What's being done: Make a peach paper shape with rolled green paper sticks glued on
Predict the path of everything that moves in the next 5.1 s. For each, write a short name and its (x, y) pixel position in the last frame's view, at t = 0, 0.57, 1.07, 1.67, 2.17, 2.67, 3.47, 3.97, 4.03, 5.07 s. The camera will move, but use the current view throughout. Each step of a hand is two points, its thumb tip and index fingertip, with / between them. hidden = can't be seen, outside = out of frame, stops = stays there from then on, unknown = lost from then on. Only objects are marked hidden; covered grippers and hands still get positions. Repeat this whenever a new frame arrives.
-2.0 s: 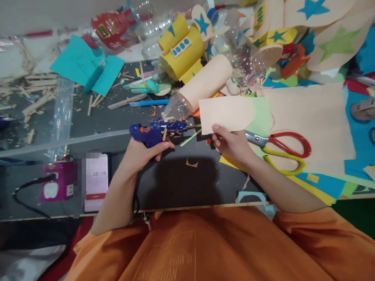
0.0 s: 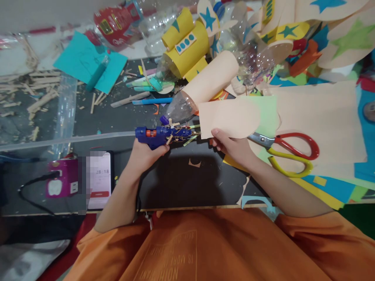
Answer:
blue hot glue gun: (161, 134) (160, 133) (156, 132) (150, 129) (147, 126) (146, 126) (124, 126) (132, 128) stops
rounded peach paper piece: (229, 119) (227, 120) (225, 123) (221, 126) (221, 126) (220, 127) (242, 114) (256, 107) (257, 107) (244, 111)
rolled green paper stick: (192, 140) (192, 140) (192, 140) (192, 140) (192, 140) (192, 140) (192, 140) (192, 140) (192, 140) (202, 136)
left hand: (168, 146)/(160, 146) (167, 144)/(156, 145) (165, 143)/(156, 142) (158, 140)/(148, 145) (156, 138)/(148, 140) (157, 137)/(148, 134) (139, 137)/(125, 130) (112, 131)/(111, 134) (114, 130)/(114, 135) (196, 144)/(193, 141)
right hand: (210, 128)/(214, 145) (208, 130)/(213, 146) (209, 132)/(212, 147) (205, 137)/(214, 151) (205, 138)/(212, 150) (205, 138)/(213, 151) (220, 122)/(222, 141) (236, 110)/(232, 130) (235, 111)/(232, 131) (222, 118)/(224, 136)

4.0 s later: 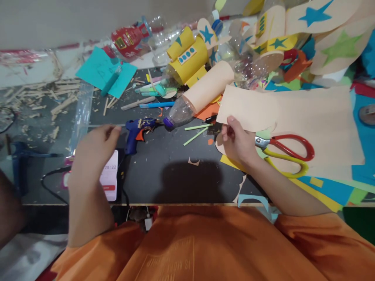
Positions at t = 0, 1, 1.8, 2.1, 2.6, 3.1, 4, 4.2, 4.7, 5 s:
rounded peach paper piece: (248, 109) (237, 113) (224, 123) (223, 124) (221, 125) (219, 128) (214, 131) stops
rolled green paper stick: (196, 137) (200, 136) (184, 129) (180, 129) (184, 130) (184, 132) (187, 134) stops
left hand: (123, 130)/(122, 134) (196, 144)/(193, 141) (189, 134)/(186, 125) (186, 134)/(182, 131) (189, 132)/(187, 131) (190, 131)/(185, 134) (191, 134)/(187, 131) stops
right hand: (228, 113)/(228, 131) (217, 120)/(220, 136) (207, 131)/(209, 147) (206, 132)/(208, 149) (203, 134)/(207, 151) (201, 136)/(208, 152) (199, 139)/(205, 154) stops

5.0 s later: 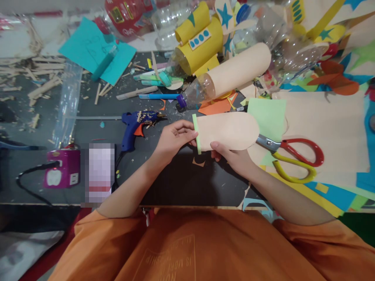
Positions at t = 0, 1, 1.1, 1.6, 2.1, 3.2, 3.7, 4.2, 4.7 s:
rounded peach paper piece: (227, 131) (226, 132) (226, 132) (224, 129) (235, 117) (236, 118) (224, 127) (203, 137) (207, 161)
rolled green paper stick: (197, 133) (197, 135) (197, 136) (197, 138) (211, 124) (212, 124) (195, 135) (186, 124) (204, 145)
left hand: (204, 134)/(194, 131) (206, 137)/(196, 136) (207, 138)/(195, 137) (207, 140)/(199, 136) (196, 134)/(193, 126) (200, 141)/(196, 128) (204, 135)/(202, 133) (194, 126)/(185, 129) (213, 150)/(203, 151)
right hand: (210, 141)/(214, 157) (209, 143)/(212, 159) (210, 143)/(212, 159) (210, 142)/(212, 154) (222, 126)/(224, 142) (223, 125)/(225, 140) (213, 141)/(214, 153) (209, 144)/(213, 137) (210, 145)/(210, 144)

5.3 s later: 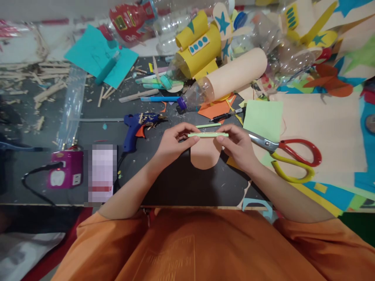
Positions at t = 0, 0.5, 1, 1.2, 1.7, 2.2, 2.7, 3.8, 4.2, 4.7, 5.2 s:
rounded peach paper piece: (206, 151) (206, 152) (207, 151) (207, 151) (207, 155) (204, 155) (203, 157) (200, 161) (200, 159) (200, 158) (202, 155)
rolled green paper stick: (208, 135) (209, 135) (209, 134) (209, 134) (208, 135) (205, 139) (203, 141) (202, 145) (201, 143) (201, 143) (203, 139)
left hand: (203, 139)/(198, 135) (203, 141)/(196, 135) (201, 139)/(190, 119) (200, 138)/(190, 119) (200, 137)/(190, 121) (204, 143)/(202, 140) (207, 146)/(196, 142) (209, 150)/(204, 131) (208, 149)/(202, 130) (206, 147)/(201, 129) (204, 144)/(193, 118)
right hand: (215, 136)/(217, 135) (214, 137)/(217, 136) (216, 135)/(219, 135) (217, 135)/(218, 135) (215, 136)/(218, 135) (210, 140)/(213, 140) (211, 142)/(213, 143) (206, 147)/(207, 146) (206, 147)/(209, 144) (208, 144)/(211, 144) (212, 140)/(215, 140)

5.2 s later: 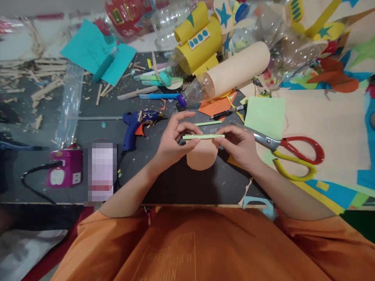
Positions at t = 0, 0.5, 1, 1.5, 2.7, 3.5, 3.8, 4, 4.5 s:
rounded peach paper piece: (202, 153) (204, 155) (207, 152) (209, 151) (206, 159) (207, 152) stops
rolled green paper stick: (203, 137) (206, 140) (210, 137) (212, 135) (205, 141) (207, 133) stops
left hand: (204, 142)/(192, 115) (207, 145)/(196, 117) (203, 141)/(190, 113) (201, 139)/(186, 112) (195, 129)/(188, 117) (196, 127)/(191, 117) (198, 134)/(189, 115) (198, 133)/(191, 119) (196, 127)/(192, 121)
right hand: (213, 138)/(216, 138) (209, 141)/(211, 141) (213, 138)/(215, 140) (216, 136)/(218, 137) (207, 142)/(207, 144) (230, 141)/(224, 137) (229, 140)/(226, 137) (230, 139)/(225, 135) (231, 138)/(225, 137)

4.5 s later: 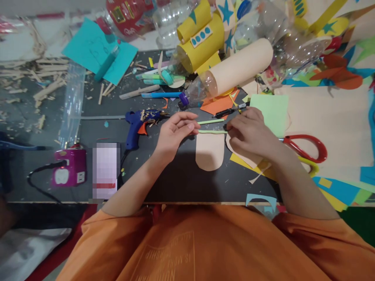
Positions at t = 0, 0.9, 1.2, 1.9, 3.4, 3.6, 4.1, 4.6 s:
blue hot glue gun: (141, 119) (141, 119) (141, 119) (141, 119) (171, 113) (174, 120) (167, 124) (172, 124)
rounded peach paper piece: (244, 151) (242, 153) (254, 127) (225, 139) (242, 111) (242, 113) (236, 114) (242, 111)
left hand: (199, 125)/(194, 119) (188, 117)/(179, 141) (202, 130)/(195, 119) (202, 134)/(196, 146) (186, 126)/(183, 125) (185, 131)/(182, 135) (180, 133)/(178, 137) (183, 133)/(179, 137)
right hand: (233, 136)/(227, 135) (229, 137)/(237, 139) (257, 109)/(267, 113) (217, 149)/(211, 134) (228, 117)/(228, 132) (227, 117)/(223, 137) (223, 121)/(223, 132) (227, 116)/(220, 136)

